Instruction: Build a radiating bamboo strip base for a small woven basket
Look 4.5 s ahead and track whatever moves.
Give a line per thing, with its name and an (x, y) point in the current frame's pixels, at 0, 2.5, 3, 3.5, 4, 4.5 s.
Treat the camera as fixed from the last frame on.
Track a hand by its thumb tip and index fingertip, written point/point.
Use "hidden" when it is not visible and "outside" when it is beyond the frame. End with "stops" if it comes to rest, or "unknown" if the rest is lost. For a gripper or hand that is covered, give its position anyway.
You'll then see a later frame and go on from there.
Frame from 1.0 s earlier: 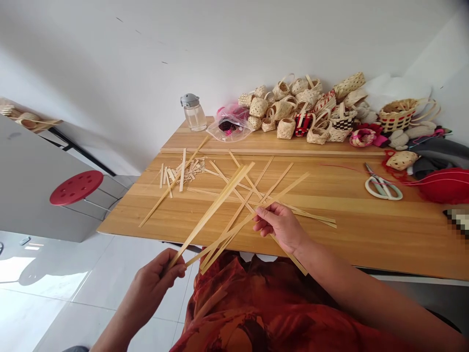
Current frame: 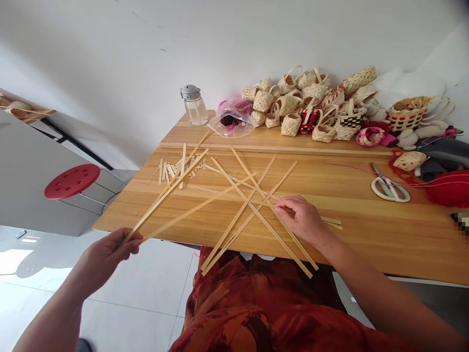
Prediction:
bunch of long bamboo strips: (167, 194) (167, 200) (179, 200) (207, 188) (200, 168) (244, 196)
thin bamboo strip: (204, 204) (225, 199) (232, 198) (253, 190) stops
left hand: (142, 239)/(140, 241) (169, 203)/(159, 210) (182, 208)/(177, 211) (206, 195)/(205, 196) (200, 176)/(197, 181) (244, 198)/(242, 196)
right hand: (279, 207)/(275, 210) (265, 220)/(260, 210) stops

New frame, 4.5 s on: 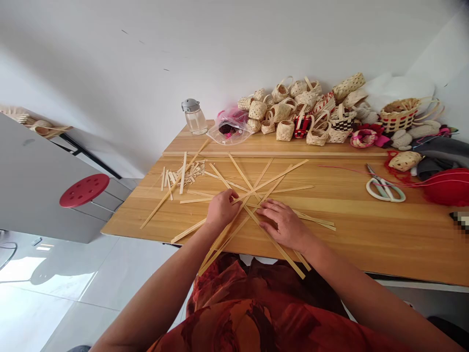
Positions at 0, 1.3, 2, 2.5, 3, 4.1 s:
bunch of long bamboo strips: (239, 199) (243, 197) (242, 195) (207, 198) (208, 196) (174, 200)
left hand: (239, 201)/(237, 200) (244, 198)/(241, 197) (241, 197)/(238, 199) (210, 199)/(210, 196) (211, 198)/(211, 195) (183, 201)/(181, 203)
right hand: (261, 222)/(256, 212) (261, 222)/(255, 212) (261, 222)/(256, 213) (262, 222)/(256, 213) (257, 214)/(253, 203) (254, 218)/(252, 204)

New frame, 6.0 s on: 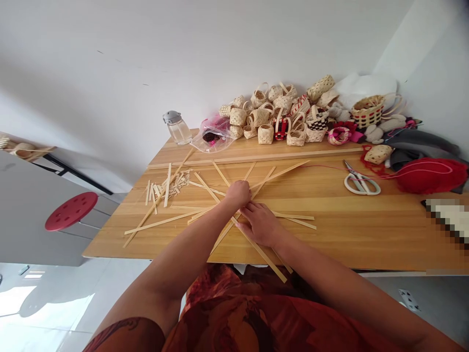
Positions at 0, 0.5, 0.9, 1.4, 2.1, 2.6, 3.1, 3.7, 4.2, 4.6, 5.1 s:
bunch of long bamboo strips: (218, 204) (226, 200) (270, 180) (180, 196) (180, 208) (192, 209) (196, 207) (210, 202) (207, 206) (214, 216) (214, 216)
thin bamboo strip: (233, 200) (233, 200) (233, 200) (233, 200) (224, 202) (226, 206) (230, 204) (237, 200) stops
left hand: (247, 193)/(248, 193) (245, 190)/(245, 187) (269, 183)/(270, 185) (185, 197)/(185, 202) (182, 213)/(183, 216) (193, 216)/(197, 217) (195, 214)/(199, 215) (208, 209)/(211, 209) (207, 211)/(208, 210) (217, 220)/(216, 221) (218, 221)/(217, 220)

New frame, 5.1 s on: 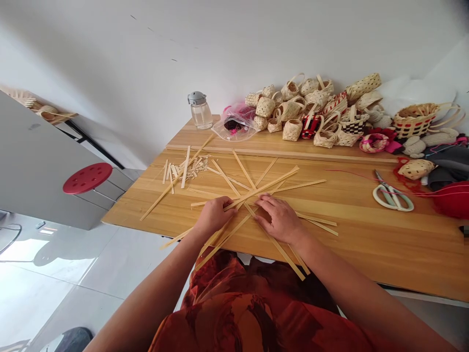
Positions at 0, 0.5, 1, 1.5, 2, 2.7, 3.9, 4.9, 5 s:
left hand: (235, 210)/(234, 209) (237, 204)/(235, 208) (236, 205)/(233, 208) (228, 204)/(227, 205) (227, 207)/(226, 205) (228, 211)/(227, 209) (224, 214)/(224, 212) stops
right hand: (255, 216)/(255, 203) (258, 213)/(253, 204) (280, 196)/(274, 194) (274, 207)/(268, 203) (275, 207)/(269, 200) (278, 208)/(273, 202) (271, 220)/(272, 210) (276, 219)/(277, 222) (273, 221)/(277, 222)

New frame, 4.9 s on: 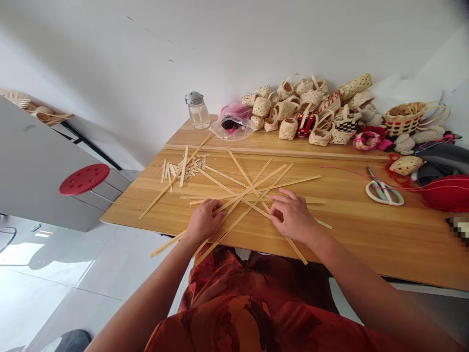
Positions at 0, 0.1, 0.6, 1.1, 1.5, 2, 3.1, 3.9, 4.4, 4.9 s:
bunch of long bamboo strips: (222, 207) (222, 207) (222, 207) (224, 210) (227, 210) (231, 213) (235, 215) (235, 218) (221, 218) (202, 207)
thin bamboo strip: (237, 203) (237, 203) (237, 203) (237, 203) (237, 203) (240, 209) (237, 217) stops
left hand: (223, 211)/(222, 211) (223, 211)/(222, 211) (223, 212)/(222, 211) (225, 217)/(224, 214) (226, 218)/(227, 214) (233, 219)/(233, 216) (233, 227)/(237, 214) (233, 229)/(236, 214) (229, 216)/(228, 211) (208, 209)/(202, 207)
right hand: (273, 215)/(274, 218) (270, 217)/(274, 218) (274, 211)/(276, 213) (271, 212)/(271, 209) (265, 212)/(258, 203) stops

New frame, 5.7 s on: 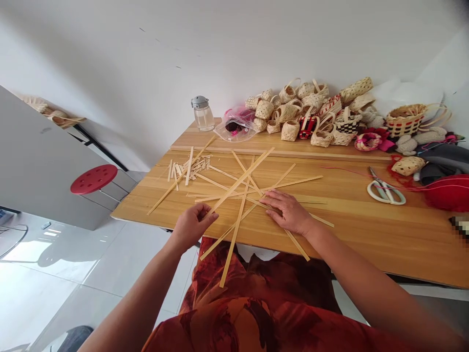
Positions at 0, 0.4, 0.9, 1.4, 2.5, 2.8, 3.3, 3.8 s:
bunch of long bamboo strips: (210, 213) (222, 227) (237, 246) (234, 247) (205, 288) (168, 244) (230, 194) hidden
thin bamboo strip: (240, 215) (240, 215) (240, 215) (240, 215) (219, 248) stops
left hand: (219, 214)/(211, 218) (219, 245)/(206, 252) (225, 262)/(221, 279) (229, 263)/(223, 278) (191, 338)/(181, 348) (168, 270)/(157, 289) (230, 206)/(228, 211) unknown
right hand: (268, 210)/(261, 201) (269, 206)/(260, 201) (259, 196)/(250, 187) stops

